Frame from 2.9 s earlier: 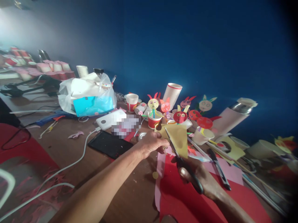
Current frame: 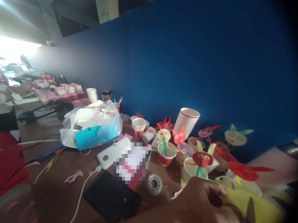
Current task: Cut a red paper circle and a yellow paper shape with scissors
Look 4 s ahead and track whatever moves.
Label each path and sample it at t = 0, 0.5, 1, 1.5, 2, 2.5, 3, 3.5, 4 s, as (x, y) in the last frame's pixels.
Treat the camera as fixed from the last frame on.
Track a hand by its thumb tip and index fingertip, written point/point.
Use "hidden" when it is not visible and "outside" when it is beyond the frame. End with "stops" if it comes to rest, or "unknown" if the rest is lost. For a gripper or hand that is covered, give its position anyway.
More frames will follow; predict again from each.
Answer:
yellow paper sheet: (247, 203) (250, 205) (259, 209) (268, 220) (270, 221) (269, 221) outside outside outside
left hand: outside/(239, 222) (233, 219)/(238, 220) (238, 208)/(230, 204) (240, 212)/(234, 210) (238, 214)/(229, 202) (237, 213)/(232, 208) (240, 215)/(236, 216) (241, 216)/(238, 216) (249, 222)/outside

